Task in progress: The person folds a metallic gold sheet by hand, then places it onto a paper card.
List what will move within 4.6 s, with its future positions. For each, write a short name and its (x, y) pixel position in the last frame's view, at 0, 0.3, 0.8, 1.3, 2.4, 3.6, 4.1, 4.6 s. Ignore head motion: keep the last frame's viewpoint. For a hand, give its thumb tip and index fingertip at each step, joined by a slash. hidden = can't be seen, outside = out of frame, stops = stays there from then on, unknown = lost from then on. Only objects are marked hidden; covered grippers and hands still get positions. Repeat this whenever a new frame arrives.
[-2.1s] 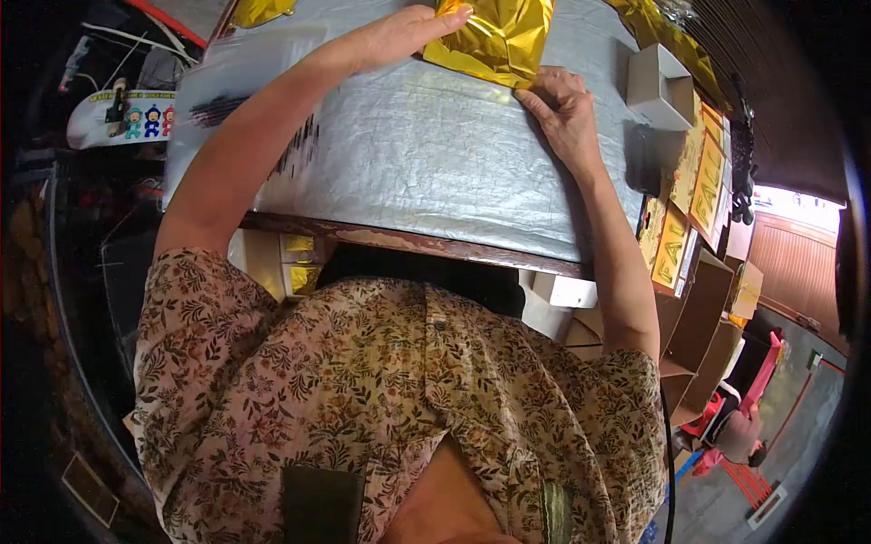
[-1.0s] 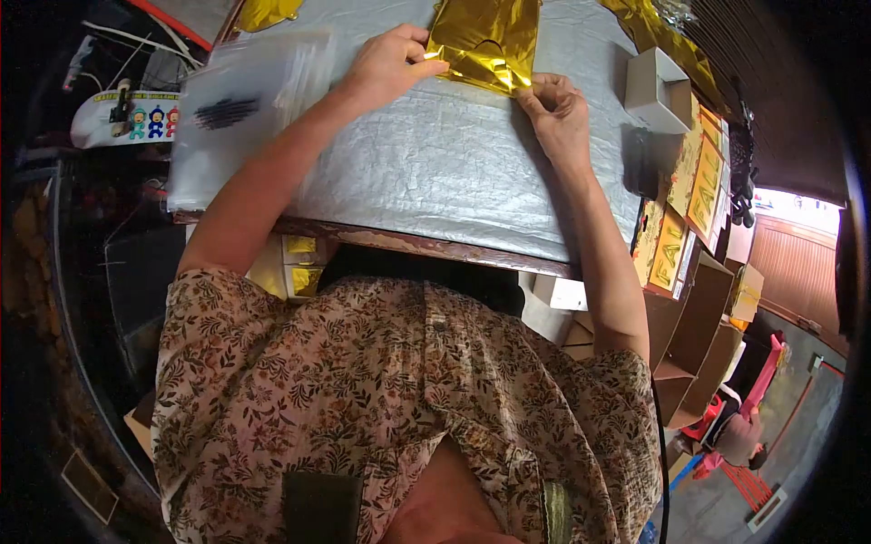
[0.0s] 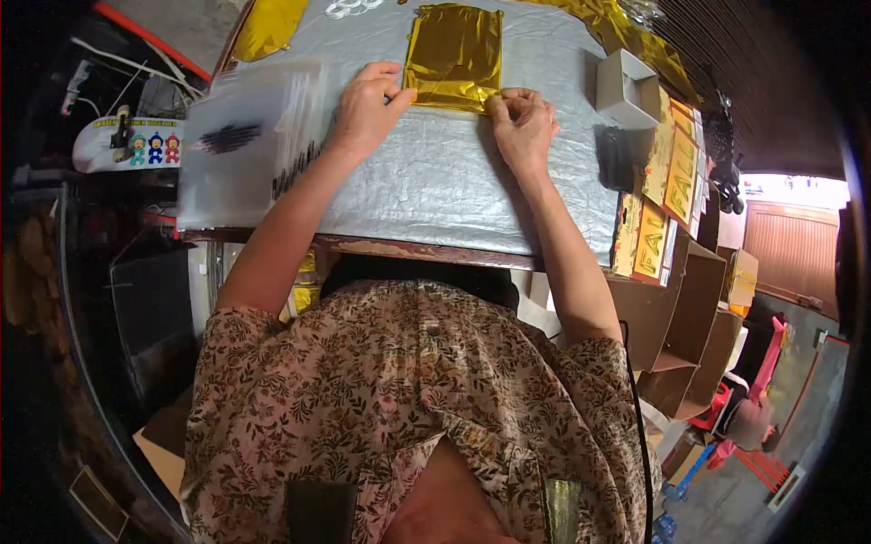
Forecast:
left hand: (411, 93)/(394, 99) (412, 95)/(396, 100) (411, 98)/(398, 99) (412, 103)/(396, 103) (473, 39)/(498, 31) (476, 60)/(494, 45) (476, 47)/(496, 31) (474, 33)/(497, 15)
right hand: (491, 102)/(499, 109) (492, 100)/(504, 97) (424, 81)/(467, 43) (431, 74)/(471, 42) (433, 72)/(473, 37) (432, 85)/(423, 53) (466, 67)/(456, 53) (480, 58)/(481, 45)

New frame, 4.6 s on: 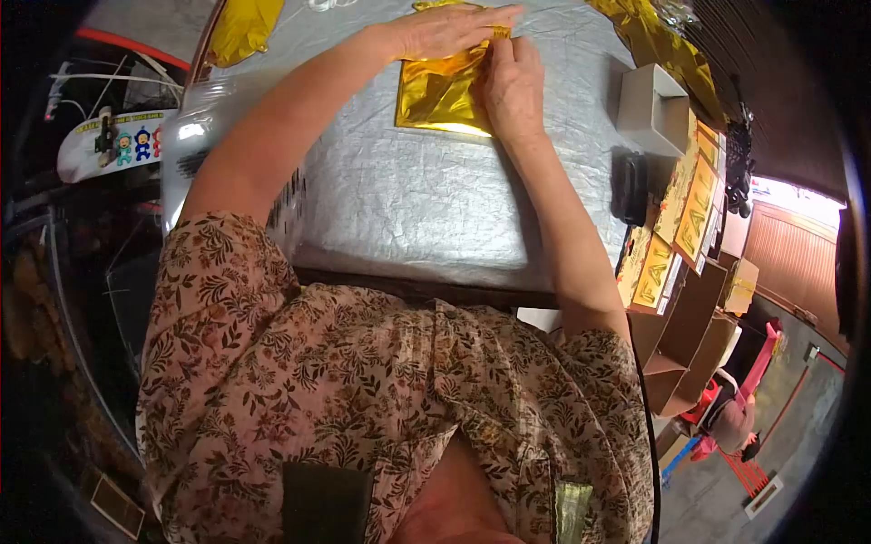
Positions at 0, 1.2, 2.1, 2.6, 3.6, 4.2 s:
metallic gold foil sheet: (452, 71) (463, 65) (471, 55) (473, 85) (459, 137) (460, 138)
left hand: (486, 32)/(514, 11) (457, 124)/(453, 52) (457, 86)/(415, 5) (432, 66)/(442, 47) (385, 118)/(418, 107) (406, 122)/(434, 111)
right hand: (491, 63)/(493, 49) (506, 42)/(522, 44) (515, 31)/(515, 37) (554, 106)/(546, 89) (511, 175)/(507, 161) (517, 177)/(507, 166)

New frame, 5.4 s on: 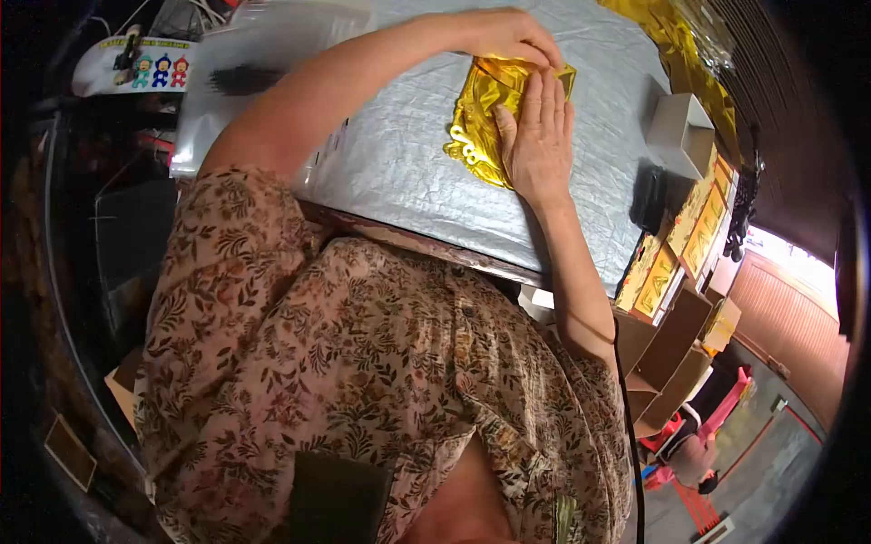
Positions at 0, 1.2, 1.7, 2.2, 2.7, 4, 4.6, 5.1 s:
left hand: (542, 63)/(550, 67) (540, 75)/(552, 76) (542, 78)/(553, 79) (532, 106)/(562, 88) (535, 106)/(564, 95) (463, 120)/(501, 113) (464, 97)/(490, 96) (459, 105)/(494, 107)
right hand: (499, 108)/(541, 72) (471, 155)/(484, 99) (533, 180)/(532, 142) (536, 180)/(538, 145) (582, 155)/(563, 131) (574, 153)/(558, 136) stops

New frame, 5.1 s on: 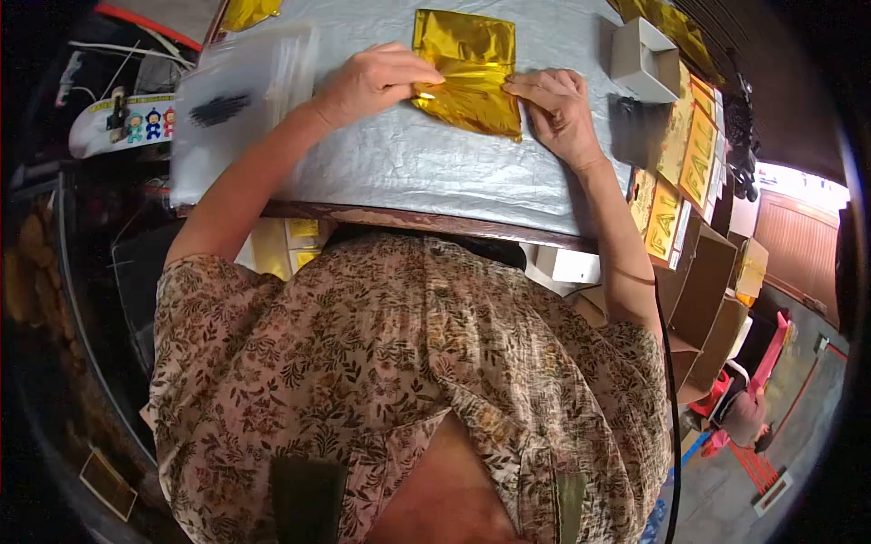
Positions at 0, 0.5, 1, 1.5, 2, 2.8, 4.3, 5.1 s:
metallic gold foil sheet: (465, 73) (465, 58) (464, 71) (465, 51) (462, 55) stops
left hand: (406, 85)/(435, 77) (408, 91)/(434, 74) (408, 91)/(412, 78) (422, 85)/(410, 78) (423, 82)/(407, 83) (419, 84)/(401, 87) (464, 74)/(452, 30) (459, 78)/(442, 31)
right hand: (531, 101)/(509, 88) (523, 106)/(514, 84) (522, 105)/(515, 87) (515, 93)/(519, 87) (516, 89)/(518, 90) (514, 87)/(527, 74) (462, 110)/(491, 60) unknown

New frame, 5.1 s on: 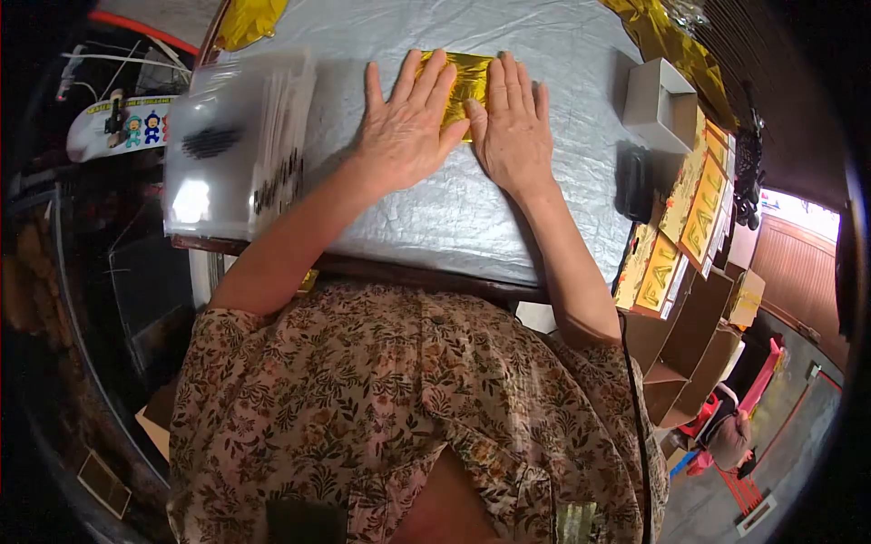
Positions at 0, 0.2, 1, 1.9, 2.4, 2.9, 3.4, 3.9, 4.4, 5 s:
metallic gold foil sheet: (460, 95) (461, 96) (464, 98) (469, 113) (589, 134) (737, 298) (720, 327) (713, 256) (642, 221) (550, 200)
paper card with FALL print and plain back: (695, 200) (695, 200) (695, 200) (695, 200) (695, 200) (697, 203) (716, 214) (692, 198) (614, 178) (540, 172)
left hand: (462, 122)/(447, 66) (462, 124)/(445, 68) (462, 121)/(442, 59) (448, 118)/(445, 98) (537, 145)/(549, 126) (658, 240)/(673, 214) (712, 247)/(715, 242) (763, 198)/(751, 183) (612, 248)/(626, 227) (518, 219)/(534, 199)

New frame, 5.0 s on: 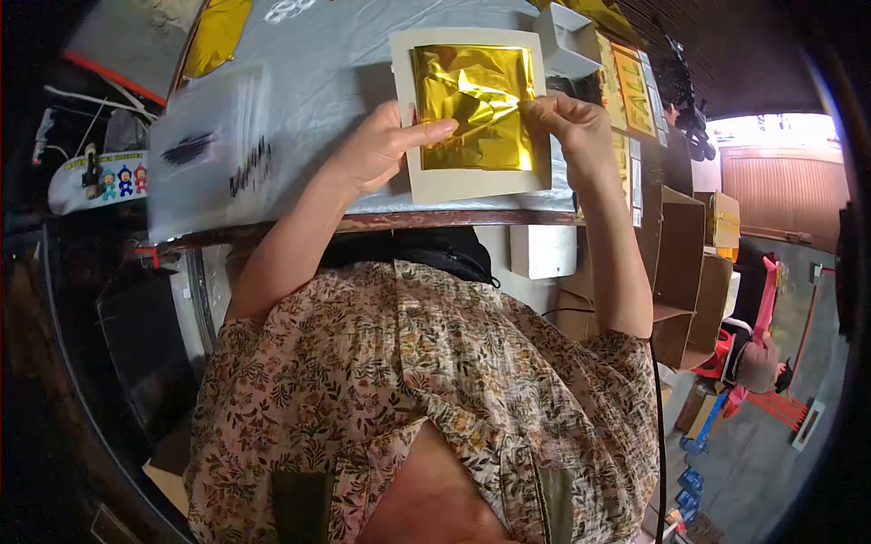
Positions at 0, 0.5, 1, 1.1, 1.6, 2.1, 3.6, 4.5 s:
metallic gold foil sheet: (474, 107) (456, 112) (454, 125) (452, 128) (446, 135) (451, 132) (458, 145) (460, 152)
paper card with FALL print and plain back: (471, 114) (456, 120) (453, 137) (451, 139) (447, 144) (454, 143) (463, 150) (465, 156)
left hand: (450, 125)/(462, 113) (434, 130)/(446, 120) (429, 140)/(439, 127) (428, 142)/(439, 130) (419, 150)/(432, 139) (406, 152)/(419, 142) (380, 110)/(383, 114) (375, 120)/(377, 118)
right hand: (525, 106)/(523, 118) (503, 106)/(504, 117) (511, 92)/(514, 85) (508, 99)/(507, 95) (496, 134)/(491, 137) (498, 136)/(491, 135) (505, 146)/(498, 142) (505, 151)/(498, 144)

